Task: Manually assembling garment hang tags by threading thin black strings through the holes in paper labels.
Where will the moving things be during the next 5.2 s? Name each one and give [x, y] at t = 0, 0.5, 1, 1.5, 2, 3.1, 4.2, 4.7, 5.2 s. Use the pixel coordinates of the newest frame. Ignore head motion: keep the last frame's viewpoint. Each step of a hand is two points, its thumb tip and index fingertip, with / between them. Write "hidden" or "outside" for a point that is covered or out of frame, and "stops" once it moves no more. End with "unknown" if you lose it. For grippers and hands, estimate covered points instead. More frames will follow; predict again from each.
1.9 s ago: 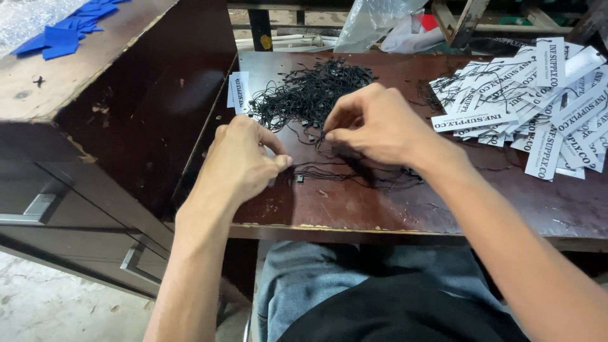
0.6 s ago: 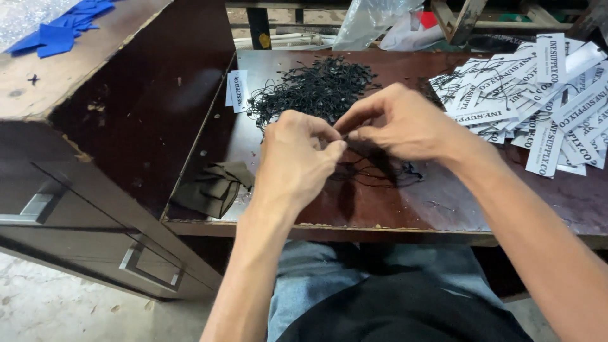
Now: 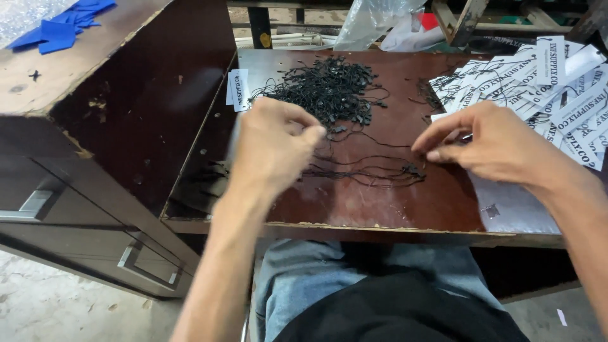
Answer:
white paper hang tag: [239, 88] [239, 88] [243, 76] [245, 94] [247, 110] hidden [311, 85] [326, 98] [332, 125]
thin black tag string: [371, 141] [376, 141] [379, 140] [385, 140] [386, 146] [380, 141] [350, 135] [359, 130] [367, 125]
left hand: [319, 131]/[326, 133] [235, 113]/[243, 107] [243, 113]/[243, 78] [235, 93]/[245, 97] [242, 89]/[245, 79] [249, 89]/[247, 88] [322, 106]/[299, 92] [335, 118]/[301, 75] [363, 130]/[310, 87]
right hand: [430, 159]/[411, 152] [429, 165]/[417, 159] [422, 143]/[418, 151] [404, 99]/[401, 108] [387, 114]/[383, 122] [391, 125]/[387, 125] [343, 93]/[338, 98] [329, 103]/[322, 110] [343, 99]/[338, 105]

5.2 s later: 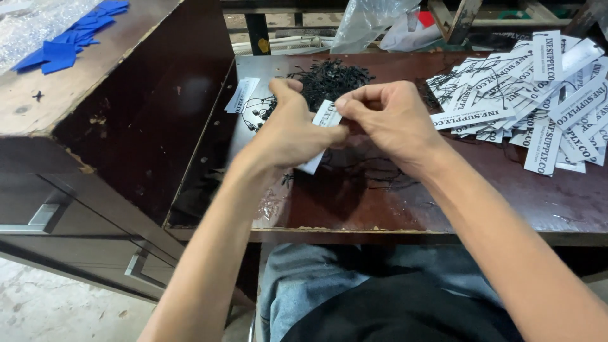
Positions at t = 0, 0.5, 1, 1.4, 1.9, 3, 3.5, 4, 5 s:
white paper hang tag: [320, 136] [314, 108] [319, 92] [318, 90] [318, 90] [316, 127] [302, 106] [274, 88] [309, 93]
thin black tag string: [363, 129] [372, 124] [354, 141] [353, 144] [347, 141] [352, 103] [336, 99] [321, 126] [324, 97]
left hand: [358, 135]/[305, 93] [323, 116]/[317, 105] [335, 109]/[321, 101] [336, 105]/[321, 99] [336, 114]/[321, 102] [313, 127]/[313, 129] [301, 111]/[293, 119] [279, 100]/[270, 103] [325, 102]/[323, 109]
right hand: [337, 105]/[333, 110] [368, 85]/[355, 90] [345, 117]/[337, 124] [346, 117]/[332, 124] [332, 116]/[331, 125] [360, 93]/[358, 93] [370, 116]/[366, 113] [364, 156]/[362, 160] [342, 122]/[335, 121]

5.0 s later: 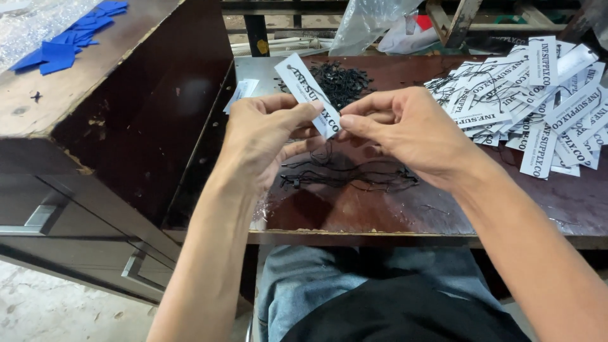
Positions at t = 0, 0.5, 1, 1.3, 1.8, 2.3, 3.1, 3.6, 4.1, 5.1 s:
white paper hang tag: [309, 96] [446, 68] [484, 78] [488, 81] hidden hidden hidden hidden hidden hidden
thin black tag string: [323, 100] [449, 77] hidden hidden hidden hidden hidden hidden hidden hidden
thin black tag string: hidden hidden hidden [321, 154] [321, 154] [315, 150] [315, 139] [317, 124] [326, 117] [363, 146]
left hand: [324, 105]/[322, 111] [318, 115]/[318, 118] [279, 127]/[288, 131] [275, 128]/[281, 135] [292, 125]/[299, 130] [298, 131]/[304, 125] [318, 103]/[308, 89] [292, 84]/[281, 69] [265, 112]/[260, 107] [213, 119]/[233, 120]
right hand: [341, 124]/[334, 124] [454, 89]/[456, 93] [517, 86]/[502, 87] [399, 127]/[397, 127] [327, 145]/[323, 141] [315, 151]/[320, 155] [319, 146]/[322, 143] [340, 162]/[342, 160] [394, 118]/[389, 113] [396, 120]/[380, 111]

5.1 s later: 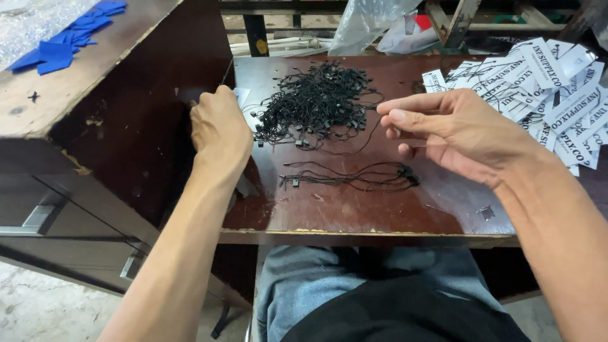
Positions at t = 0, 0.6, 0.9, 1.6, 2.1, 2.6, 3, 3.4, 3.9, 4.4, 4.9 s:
white paper hang tag: [240, 97] [243, 101] [244, 99] [246, 98] [310, 116] [332, 131] [342, 125] [331, 132] [334, 161] [336, 163] [343, 166]
thin black tag string: [361, 147] [366, 144] [368, 146] [367, 154] [345, 154] [353, 145] [354, 147] [353, 148] stops
left hand: [212, 120]/[231, 121] [210, 127]/[226, 132] [214, 117]/[229, 111] [204, 110]/[225, 111] [309, 140]/[314, 108] [326, 151]/[347, 116] [338, 129]/[350, 120] [343, 136]/[342, 118] [345, 129]/[345, 121] [344, 130]/[345, 118] [341, 138]/[346, 127]
right hand: [394, 122]/[378, 112] [387, 123]/[372, 115] [384, 129]/[368, 119] [366, 128]/[359, 121] [344, 127]/[344, 130] [348, 121]/[346, 129] [346, 125]/[343, 131] [351, 106]/[336, 127] [338, 127]/[339, 139] [339, 124]/[340, 135] [345, 130]/[343, 113]

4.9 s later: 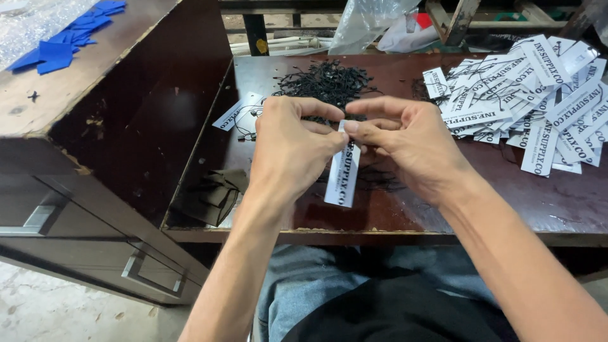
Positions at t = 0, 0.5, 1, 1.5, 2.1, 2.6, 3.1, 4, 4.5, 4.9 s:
white paper hang tag: [344, 164] [358, 134] [301, 87] [321, 93] [528, 44] [538, 71] [538, 71] hidden hidden hidden
white paper hang tag: [233, 114] [233, 114] hidden hidden hidden [251, 108] [254, 108] [254, 112] [248, 137] [250, 141]
thin black tag string: [355, 150] [348, 110] [340, 90] [322, 91] [526, 54] hidden hidden hidden hidden hidden
thin black tag string: hidden hidden [338, 170] [338, 170] [338, 170] [338, 170] [338, 170] [338, 170] [291, 163] [296, 146]
left hand: [342, 136]/[347, 125] [324, 107]/[338, 113] [268, 83]/[268, 89] [286, 78]/[290, 83] [235, 124]/[226, 91] [230, 126]/[233, 122] [247, 118]/[234, 120] [234, 126]/[239, 124] [238, 132]/[235, 117] [243, 127]/[236, 115]
right hand: [346, 128]/[344, 111] [367, 103]/[356, 100] [408, 103]/[408, 97] [353, 121]/[345, 118] [527, 62]/[533, 68] [530, 63]/[532, 86] [434, 112]/[439, 121] [361, 144]/[362, 150] [295, 159]/[297, 164] [299, 145]/[300, 151]

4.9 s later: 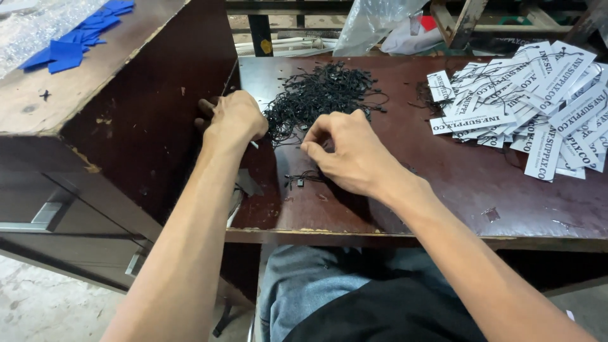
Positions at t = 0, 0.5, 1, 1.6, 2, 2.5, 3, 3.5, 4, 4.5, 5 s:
white paper hang tag: [254, 141] [246, 137] [260, 143] [264, 148] [266, 151] [274, 169] [323, 175] [333, 192] [327, 139] [325, 120] [337, 123]
thin black tag string: [300, 146] [307, 144] [276, 168] [285, 167] [287, 168] [305, 170] [326, 145] [328, 142] [350, 138] [344, 121] [338, 110]
left hand: [247, 127]/[240, 115] [237, 160]/[241, 141] [237, 152]/[229, 125] [231, 153]/[239, 137] [229, 152]/[245, 145] [280, 184]/[259, 152] [334, 249]/[305, 191] [318, 220]/[294, 246] [312, 143]/[322, 118] [306, 114]/[316, 89] [326, 115]/[331, 93]
right hand: [304, 146]/[305, 152] [314, 141]/[311, 142] [281, 164]/[283, 167] [292, 162]/[297, 169] [292, 161]/[296, 167] [323, 163]/[310, 170] [330, 142]/[332, 150] [332, 141]/[332, 148] [347, 118]/[349, 118] [338, 99]/[338, 105] [332, 105]/[330, 112]

